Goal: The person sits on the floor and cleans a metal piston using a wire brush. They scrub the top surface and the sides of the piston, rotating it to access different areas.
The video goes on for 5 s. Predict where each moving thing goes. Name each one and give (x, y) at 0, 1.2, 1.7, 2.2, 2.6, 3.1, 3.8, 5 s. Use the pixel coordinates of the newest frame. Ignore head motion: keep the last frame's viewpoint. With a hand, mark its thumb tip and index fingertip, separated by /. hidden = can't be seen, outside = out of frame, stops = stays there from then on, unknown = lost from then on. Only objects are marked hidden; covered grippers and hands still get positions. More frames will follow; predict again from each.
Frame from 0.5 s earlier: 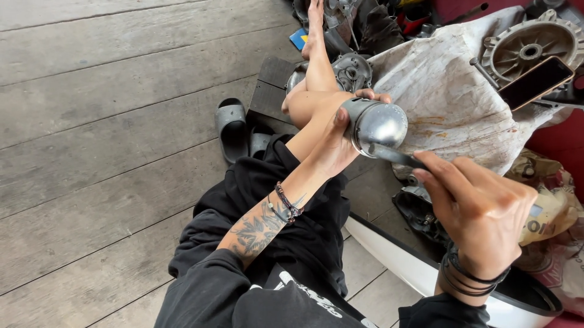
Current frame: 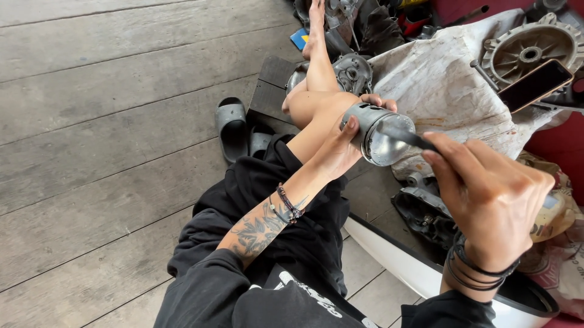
silver metal piston: (378, 133) (378, 134) (379, 135) (378, 132) (372, 122) (390, 136) (381, 137) (367, 132)
black-handled wire brush: (422, 142) (425, 139) (439, 135) (444, 140) (418, 169) (421, 170) (524, 211) (419, 177)
left hand: (353, 119)/(379, 106) (355, 122)/(379, 106) (354, 121)/(380, 107) (347, 115)/(377, 104) (335, 104)/(369, 97) (368, 142)/(380, 99) (367, 99)/(408, 93) (343, 99)/(388, 98)
right hand: (426, 146)/(429, 135) (435, 138)/(433, 131) (447, 135)/(446, 130) (452, 141)/(450, 136) (426, 169)/(424, 161) (429, 189)/(435, 167) (524, 238)/(506, 222) (425, 175)/(406, 173)

